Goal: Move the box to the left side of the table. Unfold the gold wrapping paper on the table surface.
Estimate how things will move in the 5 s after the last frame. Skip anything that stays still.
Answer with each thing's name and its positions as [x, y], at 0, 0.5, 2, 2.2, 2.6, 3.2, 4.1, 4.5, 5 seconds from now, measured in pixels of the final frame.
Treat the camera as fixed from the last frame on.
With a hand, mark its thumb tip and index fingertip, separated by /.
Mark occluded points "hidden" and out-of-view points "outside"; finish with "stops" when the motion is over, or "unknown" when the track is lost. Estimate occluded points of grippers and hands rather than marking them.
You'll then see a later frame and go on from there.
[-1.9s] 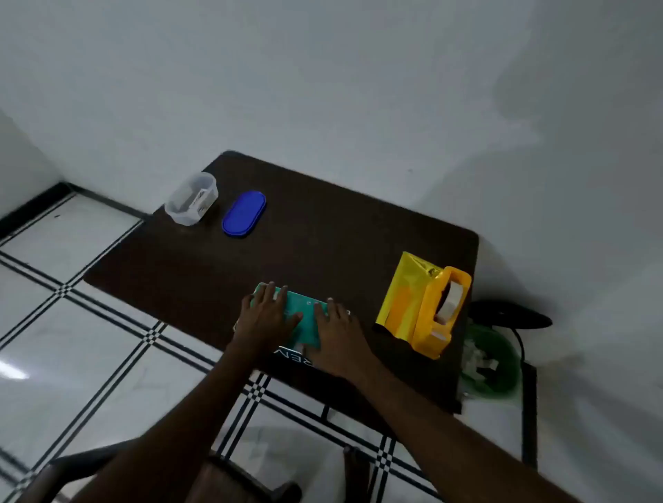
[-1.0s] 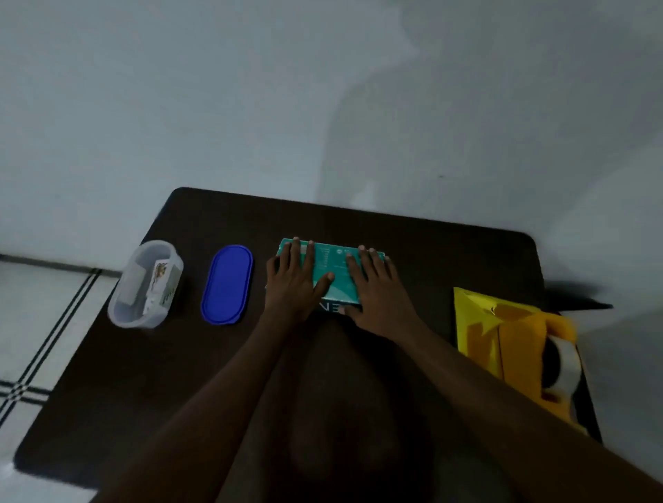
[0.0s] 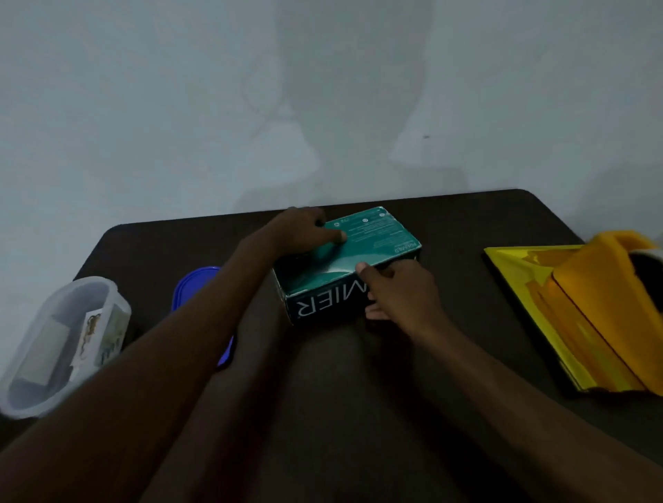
teal Premier box: [347, 261] [342, 294] outside outside stops
gold and silver wrapping paper: [549, 311] [549, 311] [549, 311] [549, 311] [549, 311] [554, 314] [421, 323] [384, 336] [387, 336]
yellow tape dispenser: [620, 306] [620, 306] [620, 306] [620, 306] [620, 306] [656, 336] [602, 406] outside outside
left hand: [344, 234]/[324, 233] [343, 264]/[310, 278] outside [209, 433]/[185, 403] [515, 313]/[473, 324] [549, 318]/[540, 320] [373, 325]/[364, 335] [331, 341]/[318, 349] [411, 377]/[372, 339]
right hand: [359, 264]/[364, 279] [356, 297]/[392, 263] outside/[179, 453] [252, 477]/[302, 383] [592, 341]/[627, 312] outside [544, 342]/[588, 324] [487, 357]/[532, 336] [480, 348]/[521, 309]

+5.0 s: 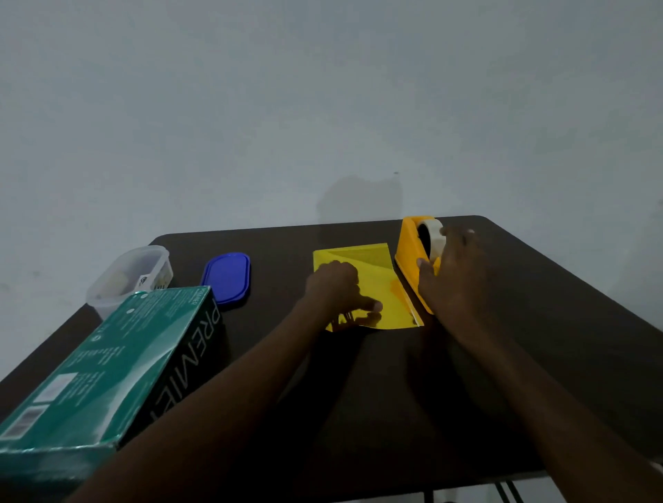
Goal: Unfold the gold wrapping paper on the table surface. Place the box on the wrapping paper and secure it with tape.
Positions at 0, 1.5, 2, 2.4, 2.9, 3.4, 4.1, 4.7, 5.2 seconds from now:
gold and silver wrapping paper: [365, 286] [349, 282] [333, 290] [325, 294] [327, 304] [327, 311] [315, 329] stops
left hand: [380, 305]/[353, 288] [331, 306]/[315, 253] [324, 323]/[310, 280] [327, 305]/[309, 265] [327, 290]/[305, 261] [327, 294]/[297, 265] [329, 301]/[300, 273] [325, 288]/[303, 262] [229, 284]/[177, 295]
right hand: [420, 263]/[444, 235] [378, 220]/[364, 208] [340, 224]/[330, 208] [343, 248]/[338, 200] [342, 276]/[360, 267] [351, 281]/[370, 265] [347, 289]/[360, 266] [342, 278]/[354, 257] [259, 272]/[259, 282]

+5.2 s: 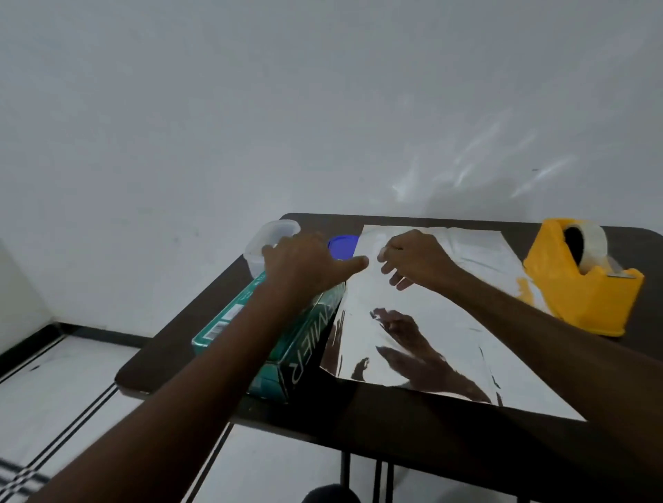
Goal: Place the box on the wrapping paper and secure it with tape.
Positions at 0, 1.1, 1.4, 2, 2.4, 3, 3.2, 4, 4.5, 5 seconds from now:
teal Premier box: [271, 332] [425, 238] [455, 243] [446, 258] [439, 256] [437, 254] [440, 251] [444, 252] [442, 258] [442, 264]
gold and silver wrapping paper: [435, 306] [435, 306] [435, 306] [435, 306] [435, 306] [435, 306] [444, 304] [457, 286] [470, 292] [473, 297]
left hand: [366, 258]/[317, 261] [441, 252]/[415, 205] [430, 257]/[397, 216] [420, 264]/[395, 234] [416, 269]/[390, 229] [387, 219]/[391, 217] [397, 222]/[392, 221] [395, 211]/[394, 202] [392, 235]/[401, 233] [406, 264]/[402, 240]
right hand: [385, 253]/[382, 263] [477, 210]/[474, 223] [508, 230]/[504, 241] [502, 247]/[509, 268] [436, 266]/[454, 222] [429, 283]/[436, 235] [428, 282]/[436, 234] [428, 278]/[435, 234] [433, 280]/[450, 241] [453, 253]/[470, 209]

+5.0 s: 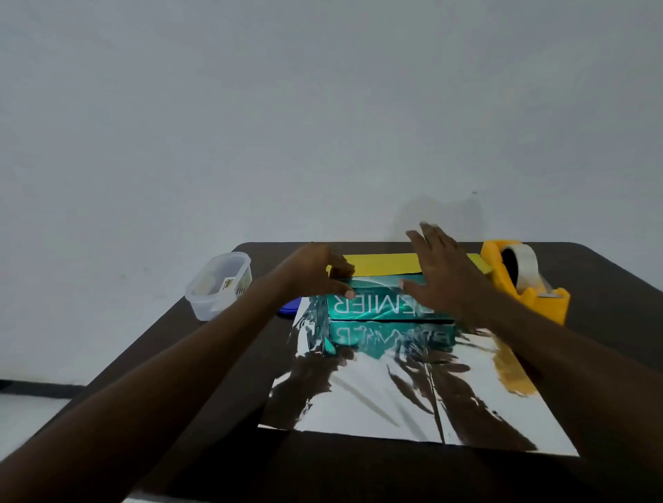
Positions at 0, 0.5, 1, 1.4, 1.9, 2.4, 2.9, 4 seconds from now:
teal Premier box: [385, 295] [388, 300] [389, 306] [388, 308] [389, 308] [389, 307] [387, 306] [393, 303]
gold and silver wrapping paper: [394, 342] [394, 347] [388, 352] [387, 354] [386, 353] [388, 346] stops
left hand: [354, 294]/[350, 269] [370, 288]/[362, 270] [365, 294]/[369, 279] [360, 300]/[365, 290] [358, 299]/[365, 288] [354, 303]/[365, 291] [353, 294]/[352, 295] [380, 291]/[388, 294]
right hand: [399, 280]/[413, 235] [413, 292]/[413, 266] [417, 296]/[413, 270] [426, 307]/[416, 279] [424, 300]/[421, 293] [429, 300]/[428, 305] [421, 296]/[431, 300] [428, 296]/[430, 300]

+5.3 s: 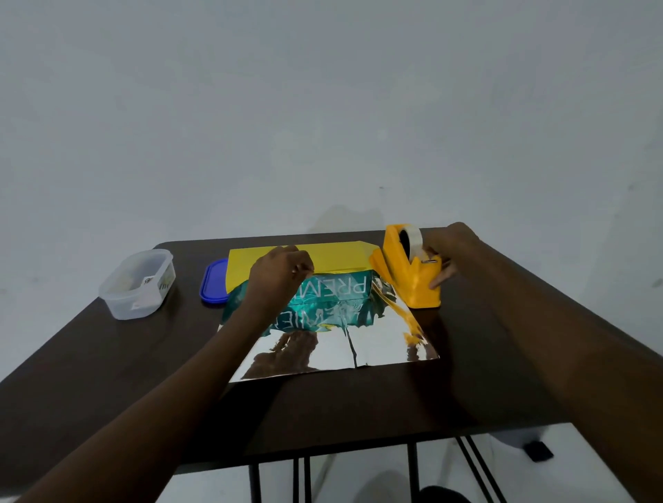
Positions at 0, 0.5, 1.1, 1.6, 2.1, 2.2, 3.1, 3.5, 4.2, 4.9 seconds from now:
piece of clear tape: hidden [435, 266] [435, 275] [406, 277] [319, 272] [320, 274] [319, 273] [321, 271] hidden hidden
left hand: [305, 271]/[310, 275] [307, 272]/[311, 275] [307, 271]/[312, 273] [307, 272]/[311, 273] [308, 276]/[309, 275] [308, 276]/[309, 274] [316, 276]/[309, 274] [310, 279]/[320, 267] [311, 277]/[310, 269] [423, 290]/[409, 225]
right hand: [398, 236]/[424, 249] [437, 265]/[436, 275] [431, 278]/[429, 289] [401, 279]/[400, 286] [321, 267]/[324, 279] [325, 268]/[328, 280] [328, 270]/[326, 268] [329, 272]/[332, 269] [356, 266]/[351, 262] [427, 257]/[435, 260]

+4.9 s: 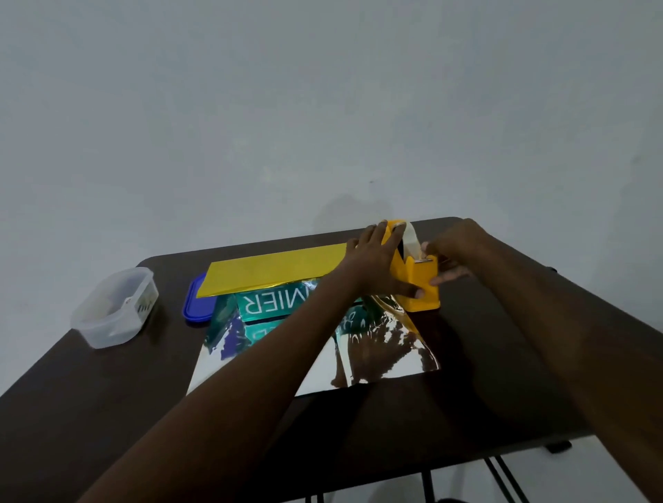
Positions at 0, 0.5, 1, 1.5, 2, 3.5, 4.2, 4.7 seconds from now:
yellow tape dispenser: [412, 268] [411, 267] [410, 267] [410, 267] [409, 268] [384, 276] stops
piece of clear tape: hidden hidden [427, 265] [430, 273] [431, 274] [330, 274] [328, 277] hidden
right hand: [420, 255]/[430, 257] [424, 247]/[430, 244] [430, 262]/[436, 274] [428, 273]/[428, 282] [426, 273]/[425, 284] [328, 275]/[338, 270] [328, 279]/[346, 272] [356, 282]/[371, 260]

